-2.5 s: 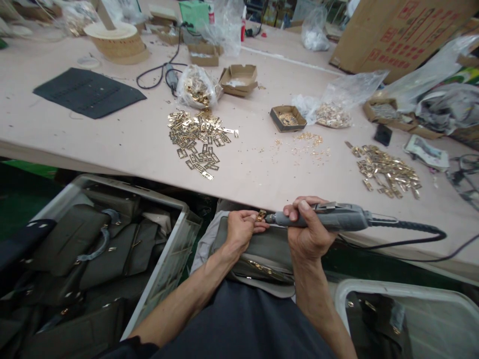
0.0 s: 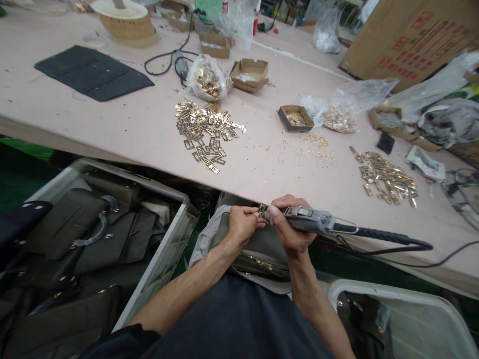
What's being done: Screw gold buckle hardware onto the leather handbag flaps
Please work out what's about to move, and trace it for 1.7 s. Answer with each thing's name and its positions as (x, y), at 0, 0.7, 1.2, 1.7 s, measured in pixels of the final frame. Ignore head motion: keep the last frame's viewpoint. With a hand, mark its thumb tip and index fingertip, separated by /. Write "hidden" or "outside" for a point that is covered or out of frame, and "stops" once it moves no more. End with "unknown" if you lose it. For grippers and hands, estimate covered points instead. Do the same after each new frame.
gray electric screwdriver: (303, 218) (288, 211) (298, 205) (340, 207)
right hand: (272, 210)/(278, 208) (254, 218)/(259, 216) (267, 198)/(273, 204) (310, 206)/(316, 200)

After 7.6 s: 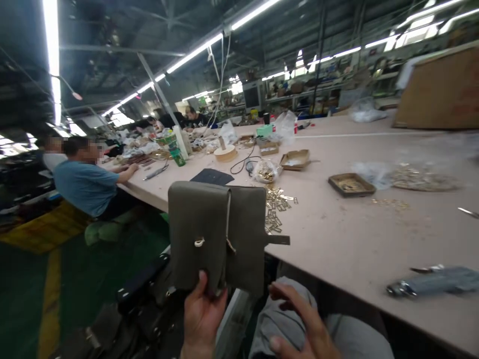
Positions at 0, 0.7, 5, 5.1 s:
olive leather handbag: (219, 237) outside hidden outside
left hand: (205, 269)/(207, 261) (276, 300)/(270, 292) unknown
right hand: (276, 342)/(279, 293) (428, 358)/(401, 332) outside outside

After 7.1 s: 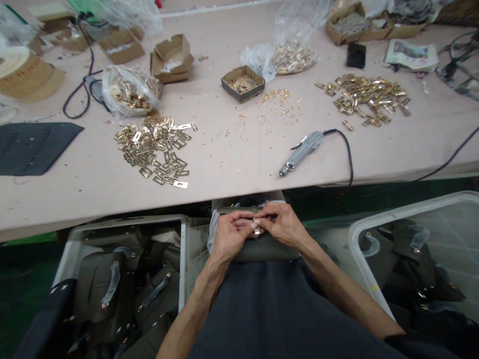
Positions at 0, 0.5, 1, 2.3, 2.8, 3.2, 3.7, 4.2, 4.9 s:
olive leather handbag: (261, 245) (261, 244) (262, 245) (258, 245) (261, 245) (263, 244) (263, 245) (259, 246) (251, 247)
gold buckle frame: (257, 225) (256, 217) (259, 214) (254, 213) (256, 212) (259, 211) (258, 211) (255, 211) (250, 213)
left hand: (261, 224)/(255, 217) (258, 215)/(258, 210) (262, 218)/(262, 208) (259, 214)/(260, 213) (260, 215)/(260, 209) (263, 214)/(260, 209) (264, 213)/(262, 209) (260, 215)/(258, 208) (256, 216)/(253, 212)
right hand: (257, 220)/(254, 219) (264, 226)/(252, 219) (265, 212)/(259, 216) (252, 209)/(254, 210) (257, 209)/(254, 209) (260, 206)/(257, 208) (257, 205)/(257, 208) (254, 201)/(256, 207) (251, 203)/(255, 211)

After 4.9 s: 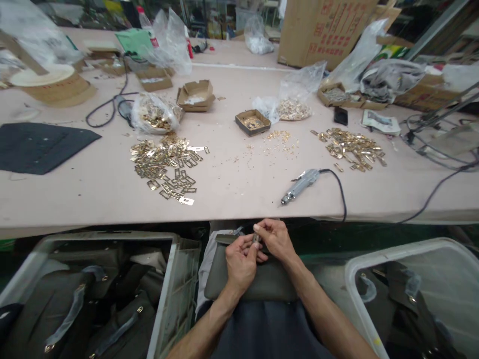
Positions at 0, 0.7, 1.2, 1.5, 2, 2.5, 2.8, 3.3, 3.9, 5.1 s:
olive leather handbag: (256, 276) (212, 278) (233, 285) (248, 277) (264, 273) (266, 273) (265, 272) stops
gold slotted buckle plate: (186, 201) (186, 202) (225, 221) (254, 236) (258, 233) (260, 234) (259, 233) (257, 235) stops
left hand: (263, 242)/(259, 238) (247, 244)/(249, 248) (249, 240)/(249, 239) (254, 234)/(254, 232) (262, 236)/(261, 229) (264, 234)/(263, 227) (263, 234)/(261, 225) (259, 234)/(259, 225) (259, 232)/(258, 225) (265, 238)/(261, 227)
right hand: (258, 228)/(261, 237) (183, 207)/(182, 201) (213, 215)/(207, 216) (254, 231)/(248, 227) (264, 227)/(261, 228) (269, 226)/(265, 225) (266, 223)/(263, 225) (262, 223)/(259, 227) (261, 223)/(257, 227) (262, 227)/(255, 223)

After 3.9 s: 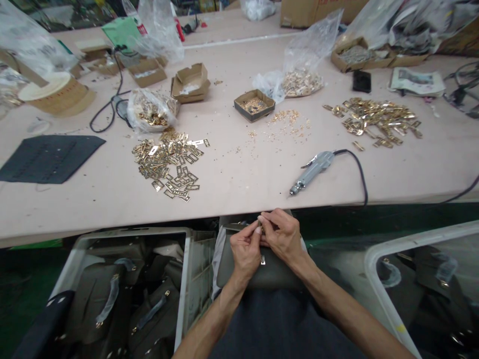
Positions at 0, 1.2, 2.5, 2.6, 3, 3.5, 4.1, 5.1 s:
olive leather handbag: (266, 265) (270, 265) (268, 272) (268, 274) (269, 275) (271, 274) (279, 280) (266, 269)
gold buckle frame: (260, 226) (262, 230) (275, 234) (276, 234) (274, 235) hidden hidden hidden
gold slotted buckle plate: (261, 227) (262, 230) (275, 234) (276, 235) (274, 235) hidden hidden hidden
left hand: (262, 227)/(262, 219) (269, 233)/(265, 221) (275, 244)/(278, 231) (275, 243)/(279, 231) (274, 241)/(279, 232) (277, 237)/(282, 228) (281, 242)/(286, 249) (265, 232)/(270, 230)
right hand: (264, 217)/(260, 221) (266, 222)/(258, 218) (277, 243)/(274, 236) (277, 243)/(275, 237) (276, 239)/(273, 237) (278, 232)/(275, 237) (284, 238)/(278, 247) (263, 223)/(260, 220)

